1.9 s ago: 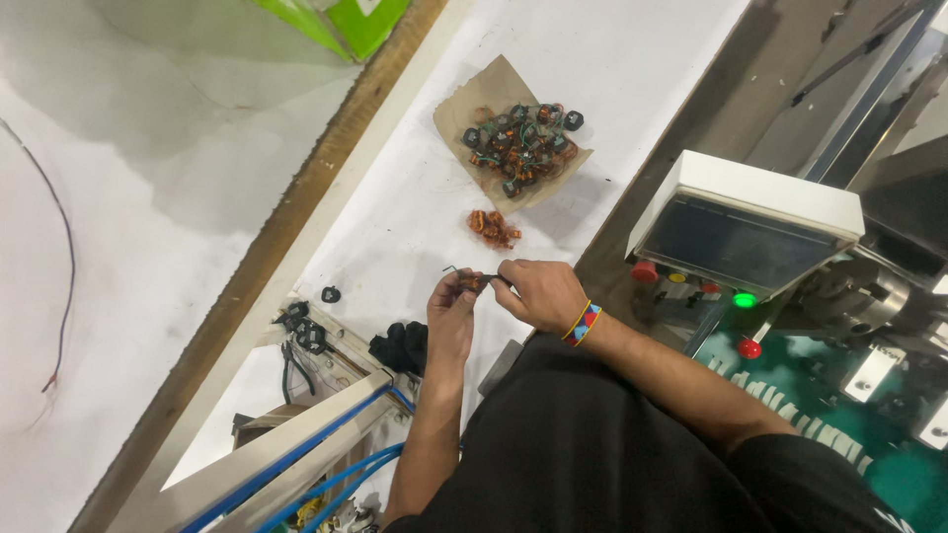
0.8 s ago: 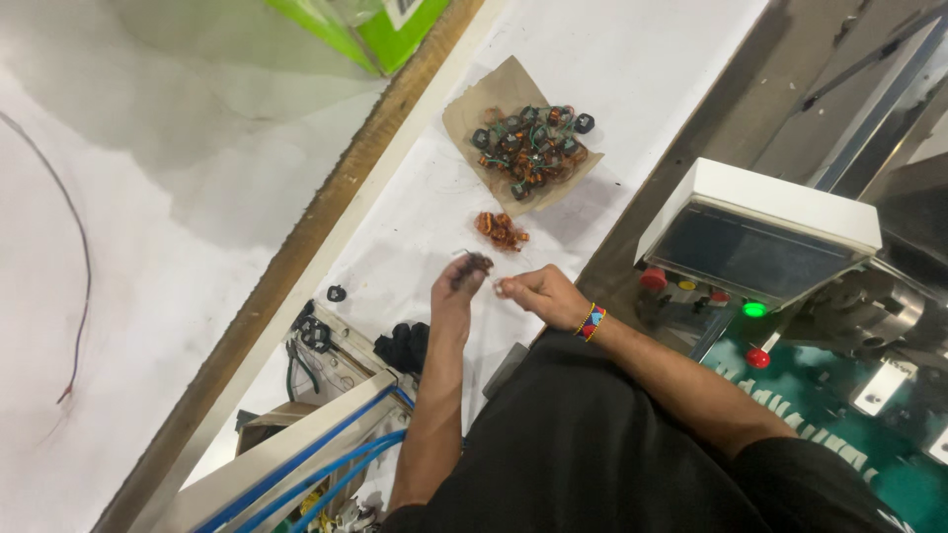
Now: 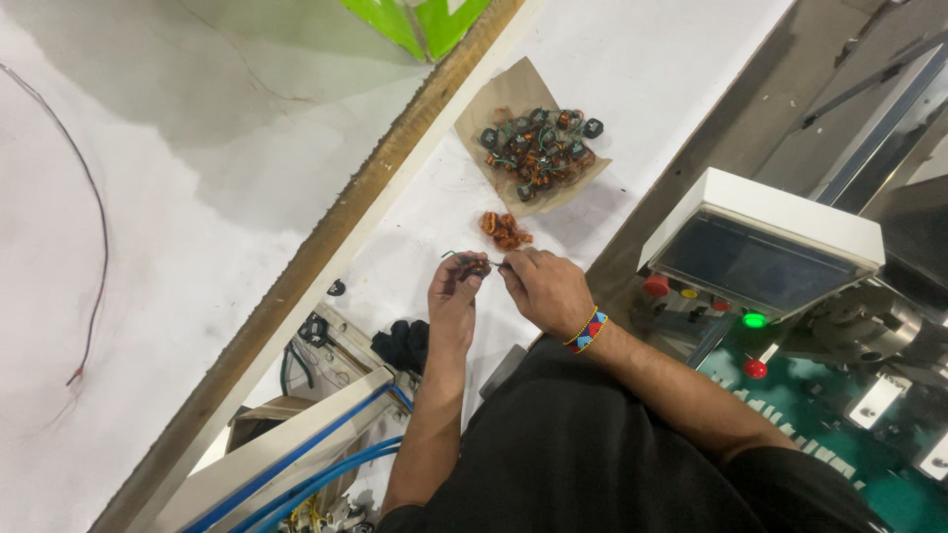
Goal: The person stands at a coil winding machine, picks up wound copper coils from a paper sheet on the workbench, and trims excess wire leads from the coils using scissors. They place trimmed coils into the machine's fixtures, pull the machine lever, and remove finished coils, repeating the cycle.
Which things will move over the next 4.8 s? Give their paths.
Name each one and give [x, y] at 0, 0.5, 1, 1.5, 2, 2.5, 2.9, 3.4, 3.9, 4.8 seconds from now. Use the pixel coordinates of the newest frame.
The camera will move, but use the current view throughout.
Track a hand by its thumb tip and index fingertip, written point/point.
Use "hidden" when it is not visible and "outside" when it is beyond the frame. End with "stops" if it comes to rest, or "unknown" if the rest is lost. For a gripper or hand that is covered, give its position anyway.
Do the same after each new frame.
black coil bobbin with green lead: [472, 266] [492, 280] [495, 281] [471, 245] [459, 254] [481, 267] [486, 269] [486, 272] [484, 275] [491, 262]
black utility knife: [504, 266] [523, 282] [520, 282] [537, 280] [498, 259] [511, 272] [513, 273] [515, 275] [513, 273] [545, 254]
left hand: [477, 278]/[470, 257] [486, 291]/[491, 269] [488, 291]/[489, 273] [476, 257]/[470, 238] [461, 263]/[455, 245] [480, 276]/[474, 253] [483, 279]/[479, 257] [489, 284]/[478, 267] [490, 285]/[484, 265] [504, 271]/[487, 255]
right hand: [501, 273]/[507, 262] [515, 289]/[528, 296] [522, 283]/[532, 305] [515, 282]/[538, 298] [501, 268]/[502, 258] [507, 278]/[514, 272] [513, 278]/[518, 271] [515, 283]/[522, 277] [520, 279]/[529, 281] [548, 263]/[552, 266]

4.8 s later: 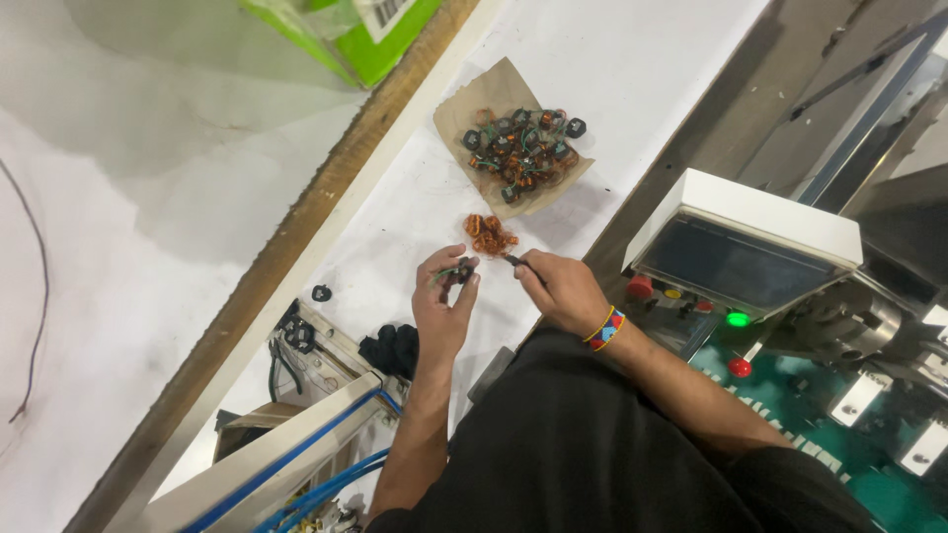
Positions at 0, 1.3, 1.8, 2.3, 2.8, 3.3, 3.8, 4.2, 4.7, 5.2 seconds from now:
black coil bobbin with green lead: [462, 271] [492, 378] [496, 384] [495, 381] [497, 383] [497, 386] [504, 382] [497, 353] [495, 354] [489, 357]
black utility knife: [517, 262] [524, 382] [514, 387] hidden hidden hidden [537, 371] [515, 354] [506, 356] [525, 341]
left hand: [475, 280]/[458, 264] [506, 381]/[498, 368] [511, 386]/[503, 371] [499, 386]/[496, 370] [509, 394]/[504, 376] [501, 395]/[502, 380] [521, 397]/[514, 380] [501, 368]/[497, 347] [497, 360]/[496, 344] [496, 360]/[491, 344]
right hand: [519, 272]/[524, 274] [534, 384]/[541, 379] [525, 388]/[532, 381] [520, 392]/[523, 384] [521, 392]/[522, 390] [534, 394]/[537, 391] [556, 384]/[560, 375] [527, 361]/[535, 356] [523, 360]/[525, 357] [532, 348]/[538, 344]

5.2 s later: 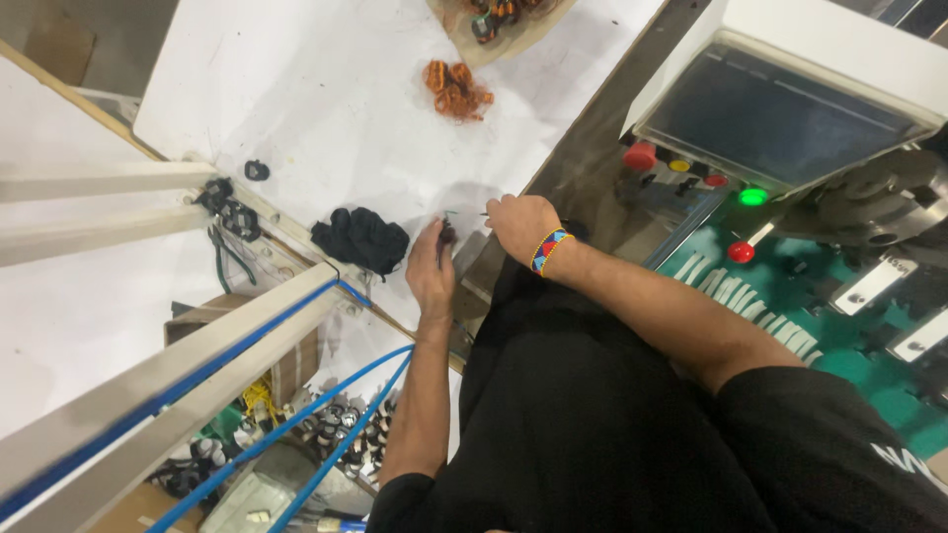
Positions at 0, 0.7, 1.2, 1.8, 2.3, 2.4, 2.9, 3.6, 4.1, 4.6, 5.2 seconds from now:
black coil bobbin with green lead: [446, 234] [440, 204] [440, 204] [440, 204] [440, 204] [440, 204] [440, 204] [440, 204] [443, 194] [428, 158] [468, 155]
black utility knife: [487, 215] [488, 185] [488, 185] [488, 185] [488, 185] [488, 185] [488, 185] [488, 185] [480, 175] [502, 166] [509, 156]
rotating fixture bar with red-knobbed levers: [911, 237] [911, 237] outside outside [944, 331] [941, 329] [893, 293] [909, 208] stops
left hand: [446, 237]/[438, 219] [646, 263]/[644, 244] [873, 241]/[854, 247] [881, 249]/[871, 262] [872, 225]/[909, 219] [897, 225]/[913, 218] [861, 264]/[867, 262] [619, 274]/[604, 263] [451, 208]/[448, 184] [438, 165]/[426, 150] [474, 174]/[468, 143]
right hand: [489, 222]/[496, 218] [683, 333]/[675, 312] outside outside outside outside outside [813, 360]/[776, 358] [508, 203]/[512, 178] [510, 190]/[509, 166] [518, 181]/[521, 166]

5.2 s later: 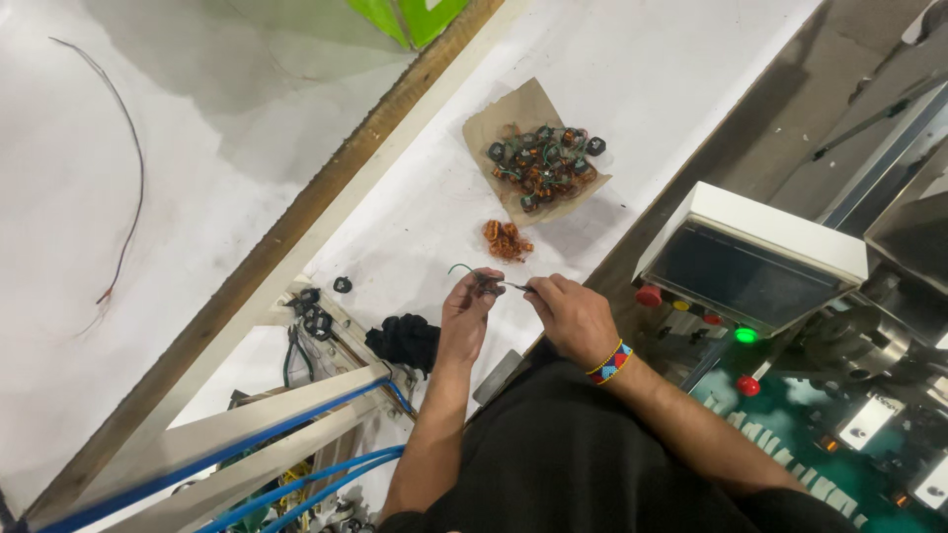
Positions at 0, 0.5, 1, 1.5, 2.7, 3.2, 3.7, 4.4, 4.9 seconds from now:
black coil bobbin with green lead: [490, 286] [497, 301] [508, 319] [503, 311] [503, 294] [499, 297] [482, 299] [516, 306] [512, 315]
black utility knife: [524, 289] [521, 305] [526, 321] [530, 316] [522, 283] [562, 283] [540, 280] [541, 291] [533, 306]
left hand: [493, 295]/[490, 271] [493, 311]/[495, 286] [502, 328]/[509, 305] [506, 321]/[513, 302] [510, 313]/[495, 290] [513, 312]/[503, 291] [487, 312]/[477, 296] [516, 324]/[519, 324] [497, 308]/[502, 307]
right hand: [527, 298]/[530, 286] [522, 312]/[531, 308] [536, 329]/[538, 339] [520, 328]/[548, 332] [515, 299]/[511, 301] [540, 299]/[538, 298] [541, 292]/[541, 278] [523, 305]/[524, 300] [517, 313]/[517, 304]

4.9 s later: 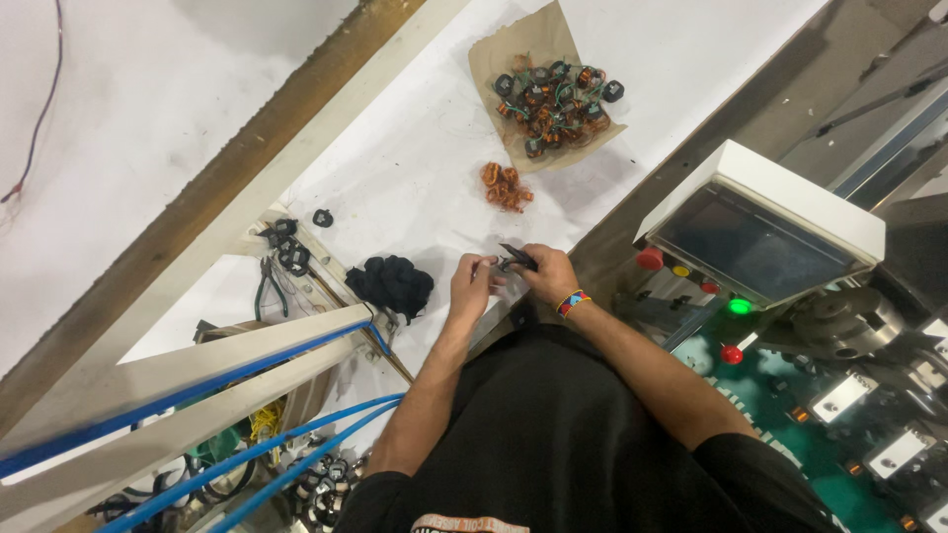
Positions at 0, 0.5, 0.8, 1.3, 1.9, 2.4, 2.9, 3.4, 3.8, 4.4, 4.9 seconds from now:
black coil bobbin with green lead: [501, 265] [502, 265] [498, 269] [499, 267] [505, 268] [511, 267] [482, 253] [518, 254] [516, 258] [529, 257] [530, 259]
black utility knife: [521, 258] [526, 250] [525, 266] [525, 269] [521, 267] [524, 269] [525, 273] [548, 254] stops
left hand: [488, 256]/[493, 255] [496, 257]/[503, 258] [488, 255]/[497, 260] [489, 254]/[496, 261] [503, 255]/[492, 262] [518, 284]/[503, 247] [484, 262]/[482, 243] [516, 266]/[511, 243] [516, 271]/[504, 239] [515, 269]/[513, 257] [497, 259]/[501, 252]
right hand: [509, 263]/[510, 254] [508, 258]/[514, 240] [526, 273]/[529, 264] [528, 279]/[532, 270] [528, 273]/[530, 270] [530, 276]/[533, 274] [531, 274]/[537, 272] [531, 256]/[524, 260] [523, 249]/[521, 251] [524, 260]/[524, 243] [520, 265]/[526, 248]

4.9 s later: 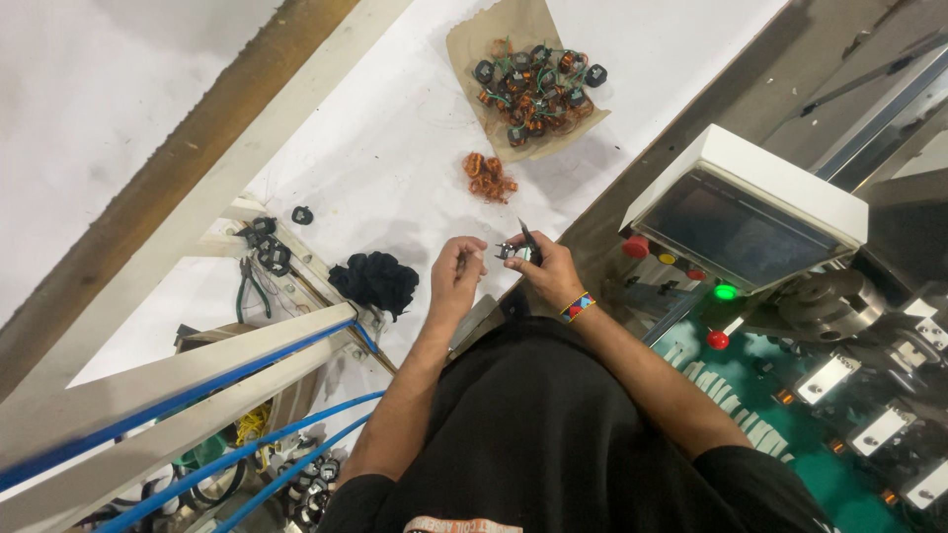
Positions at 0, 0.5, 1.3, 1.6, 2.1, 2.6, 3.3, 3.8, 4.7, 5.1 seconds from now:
black utility knife: [530, 244] [523, 250] [521, 261] [517, 263] [522, 262] [530, 262] [534, 251] [524, 254] [526, 263] [521, 253]
left hand: [479, 252]/[483, 245] [495, 262]/[493, 250] [498, 264]/[496, 255] [494, 264]/[495, 257] [495, 266]/[494, 257] [493, 261]/[495, 254] [484, 248]/[486, 247] [505, 259]/[501, 258] [495, 258]/[494, 251] [489, 258]/[496, 251]
right hand: [502, 258]/[509, 240] [495, 263]/[503, 245] [523, 268]/[524, 259] [509, 264]/[522, 270] [513, 264]/[524, 258] [519, 267]/[532, 261] [510, 263]/[515, 246] [512, 268]/[520, 254] [528, 270]/[532, 261] [523, 263]/[522, 252]

